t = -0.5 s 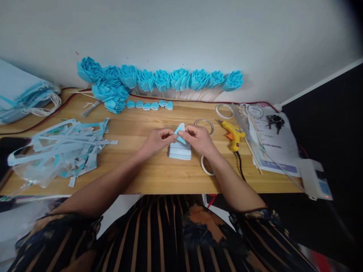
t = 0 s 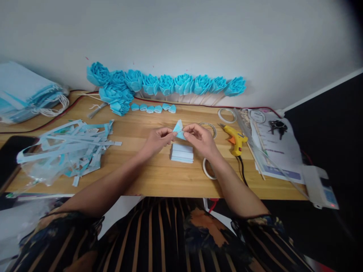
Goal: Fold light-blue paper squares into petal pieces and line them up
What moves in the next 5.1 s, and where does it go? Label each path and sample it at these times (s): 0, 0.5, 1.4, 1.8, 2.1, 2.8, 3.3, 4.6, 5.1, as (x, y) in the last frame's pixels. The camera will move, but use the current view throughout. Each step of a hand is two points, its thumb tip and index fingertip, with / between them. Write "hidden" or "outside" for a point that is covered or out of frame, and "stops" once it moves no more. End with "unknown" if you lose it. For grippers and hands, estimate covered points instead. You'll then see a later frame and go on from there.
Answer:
light-blue folded paper piece: (179, 130) (181, 134) (181, 135) (180, 134) (182, 133) (182, 133) (181, 134) (182, 139) (176, 130)
right hand: (183, 134)/(184, 133) (184, 132)/(183, 135) (185, 131)/(183, 128) (182, 134)/(184, 139) (183, 133)/(188, 139) (182, 132)/(187, 139) (182, 134)/(188, 141) (190, 127)/(189, 128) (182, 138)/(177, 137)

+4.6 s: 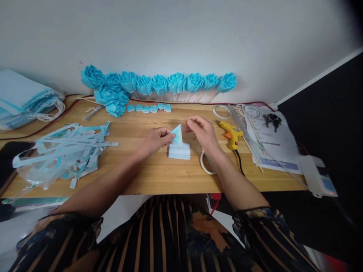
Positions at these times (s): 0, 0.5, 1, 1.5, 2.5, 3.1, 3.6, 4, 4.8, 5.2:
light-blue folded paper piece: (178, 135) (172, 127) (173, 126) (175, 129) (174, 131) (176, 136) (175, 135) stops
left hand: (178, 135)/(171, 140) (172, 127)/(167, 133) (174, 130)/(169, 134) (175, 131)/(169, 136) (176, 133)/(170, 137) (177, 137)/(172, 140) (178, 134)/(171, 138) stops
right hand: (185, 122)/(184, 124) (177, 134)/(173, 134) (175, 132)/(178, 132) (176, 133)/(174, 126) (178, 130)/(177, 133) (177, 132)/(177, 132) (181, 131)/(172, 131) (182, 131)/(171, 133) (182, 127)/(175, 124) (178, 129)/(179, 136)

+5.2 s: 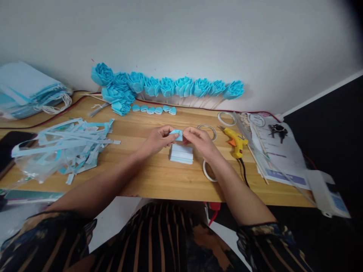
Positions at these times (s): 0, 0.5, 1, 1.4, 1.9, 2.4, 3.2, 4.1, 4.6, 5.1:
left hand: (183, 136)/(175, 138) (180, 134)/(174, 136) (182, 135)/(175, 137) (182, 136)/(174, 138) (180, 134)/(174, 137) (177, 128)/(173, 136) (175, 131)/(171, 135) (175, 132)/(172, 135) (180, 137)/(177, 141) (181, 140)/(178, 143)
right hand: (182, 131)/(183, 139) (185, 129)/(183, 133) (181, 134)/(183, 136) (182, 134)/(184, 137) (180, 135)/(182, 137) (181, 136)/(184, 138) (219, 110)/(214, 111) (208, 141)/(206, 142) (209, 138)/(206, 138) (187, 139)/(182, 138)

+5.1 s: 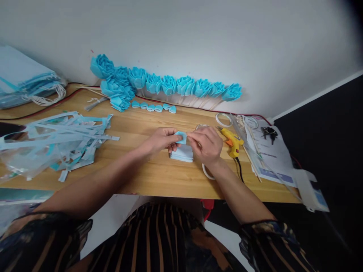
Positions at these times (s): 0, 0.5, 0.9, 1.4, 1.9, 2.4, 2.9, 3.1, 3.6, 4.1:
light-blue folded paper piece: (181, 138) (181, 137) (180, 137) (178, 136) (178, 138) (183, 133) (186, 132) (186, 132) (185, 138) (182, 129)
right hand: (190, 136)/(184, 135) (188, 137)/(183, 136) (186, 138)/(181, 137) (185, 139)/(180, 137) (190, 133)/(183, 128) (187, 135)/(185, 123) (186, 136)/(183, 124) (185, 136)/(183, 125) (190, 131)/(186, 124) (213, 139)/(209, 137)

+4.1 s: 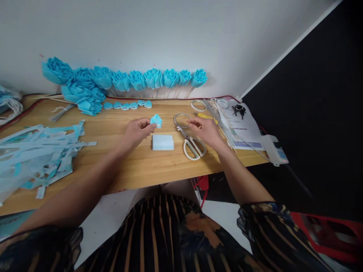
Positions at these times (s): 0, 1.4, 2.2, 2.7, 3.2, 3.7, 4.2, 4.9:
light-blue folded paper piece: (157, 121) (158, 122) (158, 123) (158, 122) (159, 123) (160, 124) (163, 127) (162, 127)
left hand: (157, 126)/(153, 131) (158, 127)/(154, 134) (158, 127)/(154, 134) (158, 127)/(154, 134) (158, 126)/(156, 135) (159, 127)/(156, 136) (161, 129)/(157, 140) (161, 129)/(157, 139)
right hand: (189, 125)/(185, 123) (180, 127)/(179, 128) (181, 128)/(179, 128) (182, 125)/(182, 128) (184, 123)/(184, 126) (179, 119)/(178, 121) (170, 125)/(165, 125) (171, 125)/(165, 124)

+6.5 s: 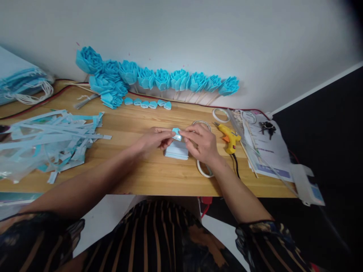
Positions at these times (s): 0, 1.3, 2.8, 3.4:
light-blue folded paper piece: (177, 134) (181, 135) (169, 122) (164, 119)
left hand: (176, 134)/(170, 142) (179, 137)/(176, 140) (164, 122)/(164, 124) (153, 119)/(154, 118)
right hand: (186, 137)/(178, 135) (185, 133)/(184, 121) (192, 128)/(189, 120) (200, 124)/(194, 116)

